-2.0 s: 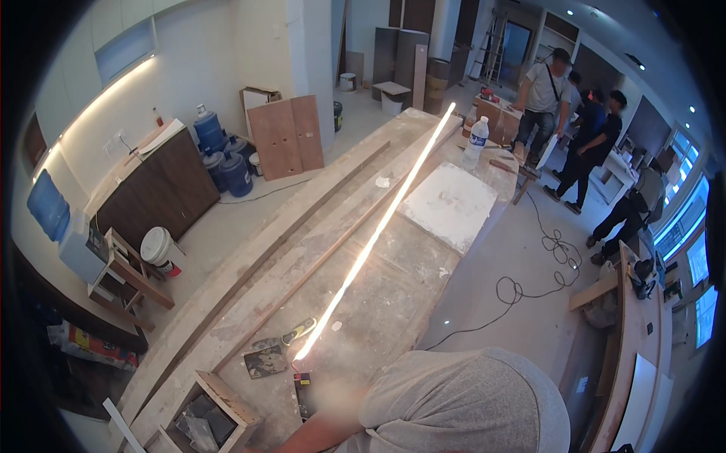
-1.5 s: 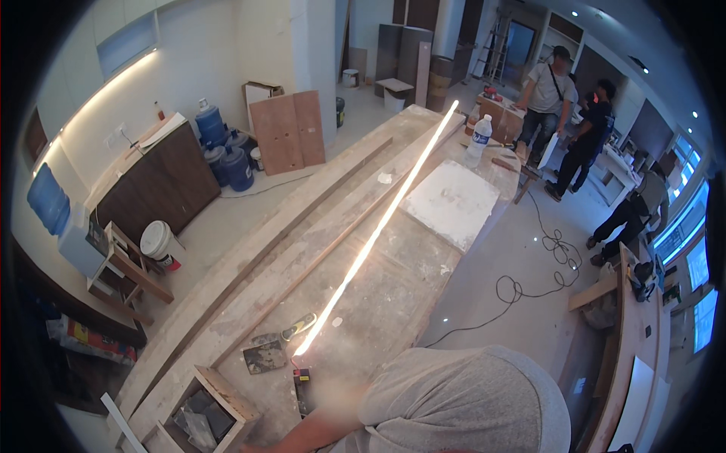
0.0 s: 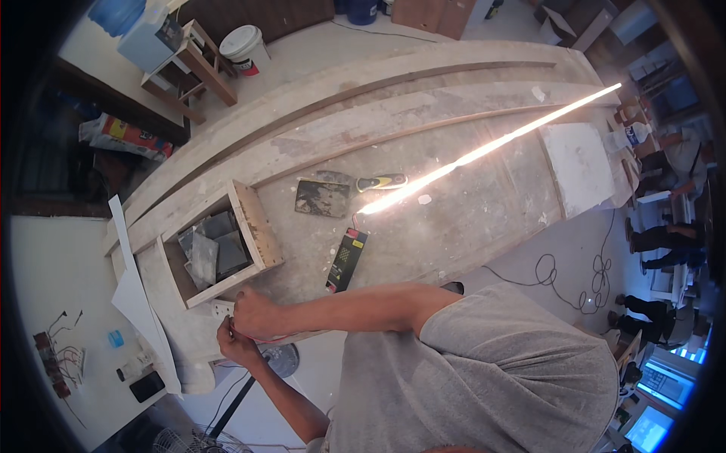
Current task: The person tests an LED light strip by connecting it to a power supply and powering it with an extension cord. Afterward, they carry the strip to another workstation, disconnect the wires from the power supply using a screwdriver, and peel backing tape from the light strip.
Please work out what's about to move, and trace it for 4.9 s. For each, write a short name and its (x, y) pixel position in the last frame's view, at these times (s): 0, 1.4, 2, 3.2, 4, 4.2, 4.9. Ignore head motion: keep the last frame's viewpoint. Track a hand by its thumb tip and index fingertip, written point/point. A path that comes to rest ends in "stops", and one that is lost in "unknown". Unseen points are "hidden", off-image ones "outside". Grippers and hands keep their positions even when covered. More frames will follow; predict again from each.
left hand: (233, 319)/(227, 315) (233, 316)/(226, 313) (233, 314)/(226, 312) (229, 320)/(225, 314) (265, 349)/(227, 328) (271, 360)/(229, 345) (377, 305)/(359, 277)
right hand: (248, 321)/(253, 317) (251, 316)/(252, 311) (248, 316)/(249, 311) (250, 298)/(242, 293) (417, 242)/(410, 220) (392, 262)/(382, 240) (382, 198)/(380, 182)

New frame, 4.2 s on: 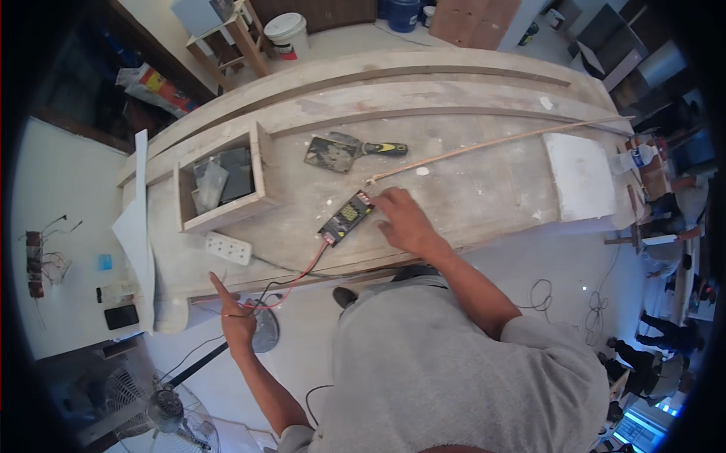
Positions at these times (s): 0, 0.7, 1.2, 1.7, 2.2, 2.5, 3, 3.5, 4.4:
black power supply with wires: (346, 217) (354, 211) (343, 208) (362, 198) (357, 204) stops
white extension cord socket strip: (228, 248) (228, 248) (228, 248) (228, 248) (228, 248) (228, 248) (228, 248) (228, 248) (291, 352)
left hand: (251, 299)/(215, 270) (364, 254)/(352, 220) (353, 223)/(333, 199) (359, 215)/(340, 188) (272, 322)/(255, 299) (377, 325)/(372, 293) (353, 307)/(340, 301) (258, 281)/(253, 278) (318, 347)/(326, 344)
right hand: (388, 222)/(381, 197) (389, 162)/(389, 148) (462, 222)/(465, 213) (445, 286)/(446, 281) (437, 275)/(436, 271) (463, 213)/(463, 208) (510, 255)/(506, 258) (357, 290)/(347, 274) (378, 369)/(380, 364)

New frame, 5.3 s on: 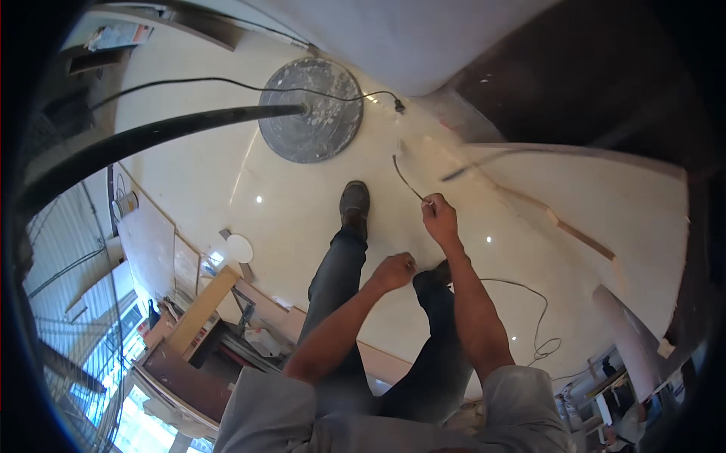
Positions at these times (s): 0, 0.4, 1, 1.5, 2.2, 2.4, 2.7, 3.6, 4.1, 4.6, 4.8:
white extension cord socket strip: (391, 142) (384, 142) (396, 125) stops
black fan plug with cord: (399, 105) (399, 105) (400, 102) (392, 119) (395, 124) (397, 127) (406, 125) (396, 122) (397, 122) (393, 122) (391, 126)
left hand: (420, 263)/(415, 258) (422, 264)/(413, 261) (424, 264)/(413, 259) (429, 258)/(419, 253) (429, 260)/(422, 254) (428, 262)/(421, 254) (429, 262)/(423, 254) (432, 262)/(425, 254) (436, 258)/(426, 255) (435, 259)/(426, 252) (428, 250)/(425, 250)
right hand: (424, 201)/(427, 199) (429, 206)/(431, 204) (409, 109)/(417, 108) (405, 117)/(410, 114) (402, 129)/(409, 129) (407, 129)/(413, 128) (414, 126)/(422, 129) (404, 124)/(409, 124) (405, 125)/(410, 123) (401, 130)/(404, 126) (400, 134)/(401, 127)

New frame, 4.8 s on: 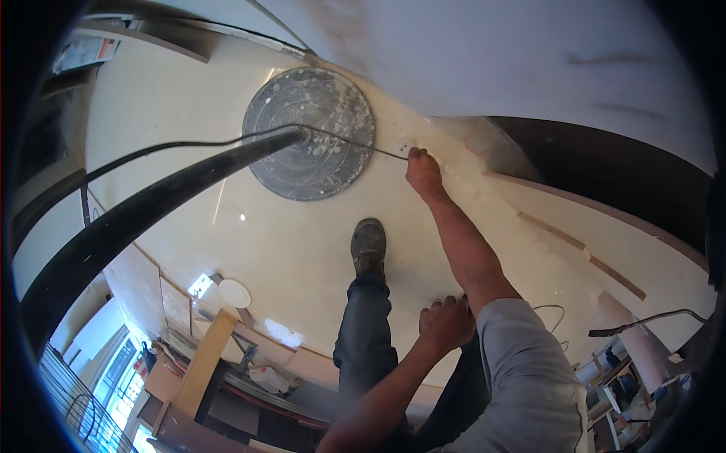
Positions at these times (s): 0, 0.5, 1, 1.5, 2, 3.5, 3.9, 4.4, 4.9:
black power supply with wires: hidden hidden hidden hidden hidden hidden (631, 431) (613, 437) (595, 437)
black fan plug with cord: (413, 159) (428, 165) (428, 165) hidden hidden hidden hidden hidden hidden
left hand: (472, 312)/(464, 308) (436, 319)/(430, 317) (458, 390)/(450, 372) (638, 405)/(646, 388) unknown
right hand: (417, 163)/(417, 155) (472, 277)/(479, 268) (459, 440)/(457, 437) (476, 429)/(474, 426) (559, 425)/(557, 423) unknown

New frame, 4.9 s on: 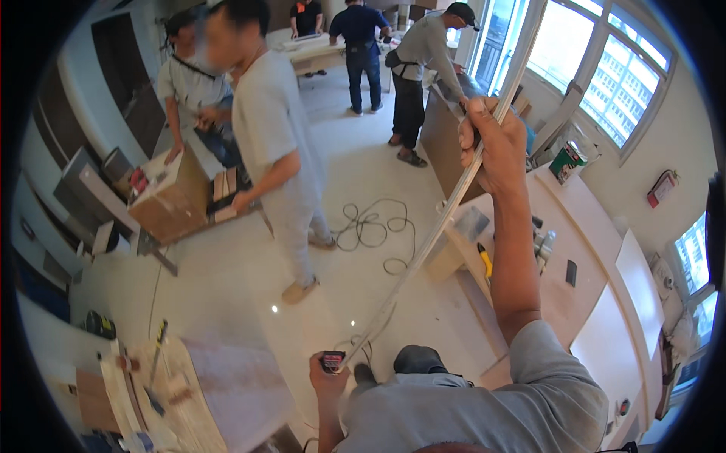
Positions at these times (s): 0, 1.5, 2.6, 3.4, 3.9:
long LED light strip: (474, 164) (349, 27) (280, 29) (206, 57) (179, 74)
black power supply with wires: (331, 362) (312, 122) (291, 82) (224, 88) (174, 103)
left hand: (344, 362)/(326, 352) (318, 134)/(309, 130) (297, 89)/(289, 91) (230, 94)/(224, 98) (179, 110)/(175, 112)
right hand: (477, 96)/(465, 108) (347, 6)/(348, 11) (272, 19)/(273, 22) (201, 52)/(202, 55) (175, 71)/(176, 73)

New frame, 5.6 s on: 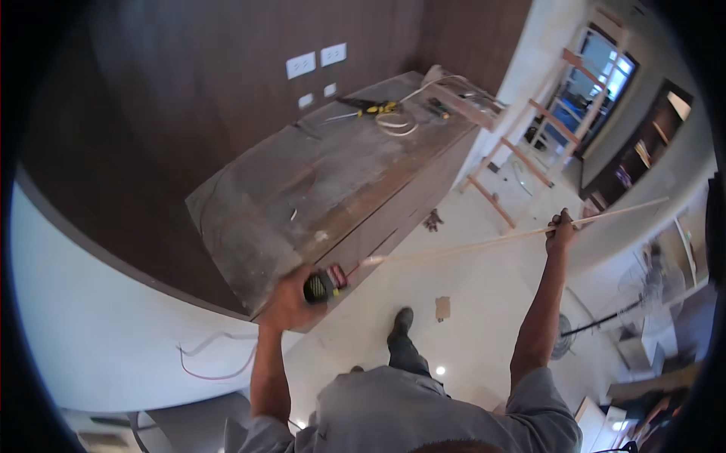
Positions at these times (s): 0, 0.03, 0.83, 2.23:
long LED light strip: (528, 232) (516, 225) (426, 147) (434, 128)
black power supply with wires: (323, 284) (322, 269) (268, 196) (285, 158)
left hand: (323, 300)/(318, 271) (320, 289)/(314, 261) (257, 217)/(257, 201) (380, 185)/(380, 174)
right hand: (561, 205)/(556, 211) (555, 197)/(550, 203) (430, 129)/(426, 136) unknown

